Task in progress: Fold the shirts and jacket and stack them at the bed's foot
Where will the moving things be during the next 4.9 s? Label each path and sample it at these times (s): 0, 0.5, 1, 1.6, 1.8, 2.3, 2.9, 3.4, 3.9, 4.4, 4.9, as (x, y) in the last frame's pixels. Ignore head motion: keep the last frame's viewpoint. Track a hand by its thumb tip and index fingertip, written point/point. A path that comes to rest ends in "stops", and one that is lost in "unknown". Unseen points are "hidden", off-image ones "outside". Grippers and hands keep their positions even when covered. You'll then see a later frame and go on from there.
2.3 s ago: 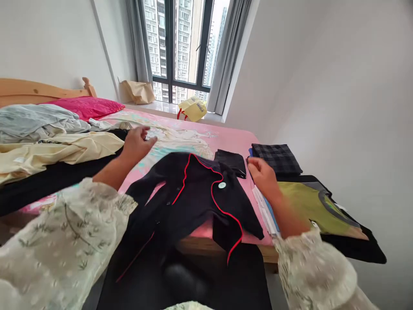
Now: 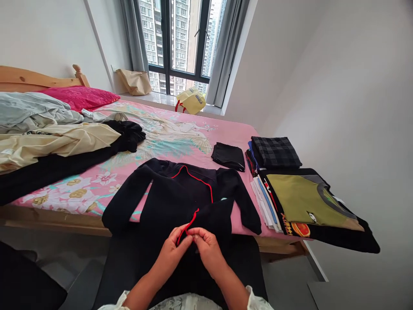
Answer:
black cardigan with red trim: (187, 207) (181, 210) (190, 188) (192, 192) (193, 191) stops
left hand: (190, 235)/(194, 226) (188, 256)/(195, 246) (196, 219)/(202, 211) (196, 236)/(200, 218) (202, 229)/(207, 218) (205, 224)/(207, 227) (202, 230)/(206, 229) (204, 227)/(206, 224) (205, 227)/(204, 228) (205, 231)/(205, 229) (205, 224)/(199, 223)
right hand: (191, 238)/(184, 237) (196, 180)/(198, 174) (200, 126)/(200, 121) (213, 239)/(211, 221) (209, 228)/(206, 222) (244, 207)/(243, 217) (238, 214)/(237, 213) (213, 226)/(209, 226) (214, 229)/(209, 228) (210, 233)/(208, 233) (208, 228)/(209, 231)

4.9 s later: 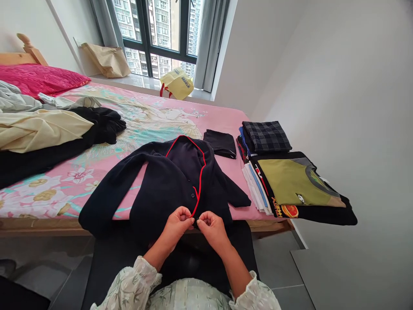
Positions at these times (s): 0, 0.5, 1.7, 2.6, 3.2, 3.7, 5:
black cardigan with red trim: (184, 183) (183, 184) (173, 200) (179, 200) (180, 200) (179, 194) (178, 188)
left hand: (195, 217)/(189, 216) (164, 208)/(162, 204) (112, 237)/(100, 251) (155, 161)/(154, 162) (155, 142)/(156, 146) (159, 135)/(164, 138) (171, 187)/(175, 186)
right hand: (199, 220)/(200, 222) (215, 202)/(214, 202) (235, 222)/(238, 229) (201, 160)/(206, 160) (204, 159)/(208, 157) (201, 138)/(199, 138) (187, 186)/(188, 185)

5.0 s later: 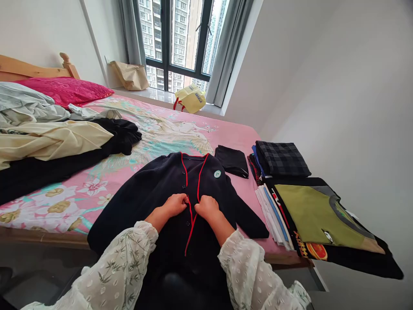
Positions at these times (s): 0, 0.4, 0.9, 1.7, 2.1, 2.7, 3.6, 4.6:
left hand: (184, 205)/(188, 204) (192, 201)/(194, 200) (190, 205)/(193, 202) (189, 223)/(191, 223) (189, 224)/(192, 223) (190, 222)/(189, 219) (183, 210)/(184, 209) (190, 203)/(189, 201)
right hand: (200, 206)/(201, 203) (204, 202)/(205, 205) (201, 209)/(197, 204) (198, 226)/(197, 225) (198, 224)/(198, 224) (195, 226)/(194, 227) (188, 205)/(195, 201) (194, 204)/(193, 204)

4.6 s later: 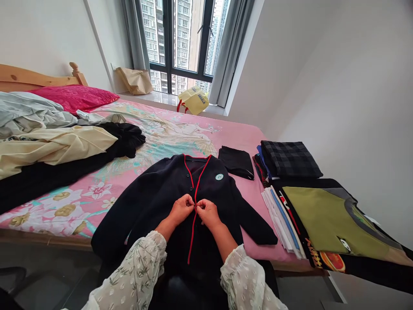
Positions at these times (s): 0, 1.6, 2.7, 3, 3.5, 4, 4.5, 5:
left hand: (193, 207)/(191, 205) (191, 188)/(192, 185) (196, 187)/(192, 187) (196, 190)/(195, 190) (197, 189)/(193, 190) (196, 189)/(192, 188) (195, 191)/(196, 186) (196, 188)/(195, 184)
right hand: (197, 208)/(196, 207) (198, 191)/(199, 191) (199, 189)/(203, 192) (204, 187)/(206, 191) (200, 188)/(198, 191) stops

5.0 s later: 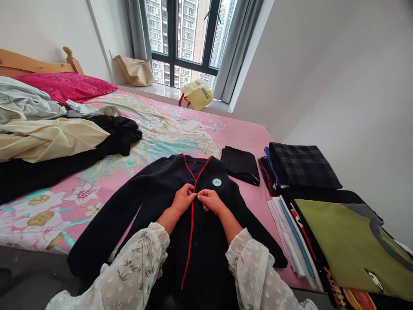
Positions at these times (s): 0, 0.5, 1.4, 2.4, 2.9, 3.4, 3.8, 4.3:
left hand: (195, 195)/(194, 190) (190, 182)/(192, 178) (196, 181)/(193, 179) (196, 178)/(193, 178) (189, 209)/(192, 204) (195, 209)/(194, 208) (197, 208)/(196, 209) (194, 200)/(195, 200)
right hand: (198, 196)/(198, 197) (193, 181)/(200, 180) (200, 182)/(197, 182) (200, 178)/(197, 179) (208, 205)/(204, 201) (206, 213)/(204, 211) (202, 216)/(201, 219) (202, 216)/(200, 219)

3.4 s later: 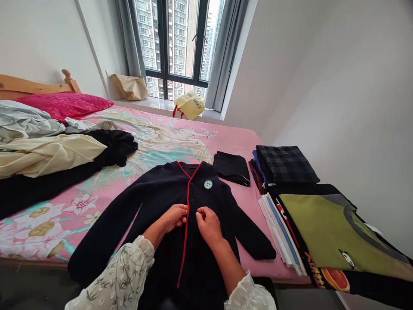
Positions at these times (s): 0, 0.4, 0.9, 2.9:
black cardigan with red trim: (186, 220) (187, 220) (187, 220) (178, 237)
left hand: (189, 211)/(189, 210) (191, 210)/(191, 212) (189, 204)/(190, 203) (98, 281)/(104, 278)
right hand: (199, 213)/(197, 213) (196, 218)/(195, 220) (196, 218)/(194, 220) (249, 280)/(246, 279)

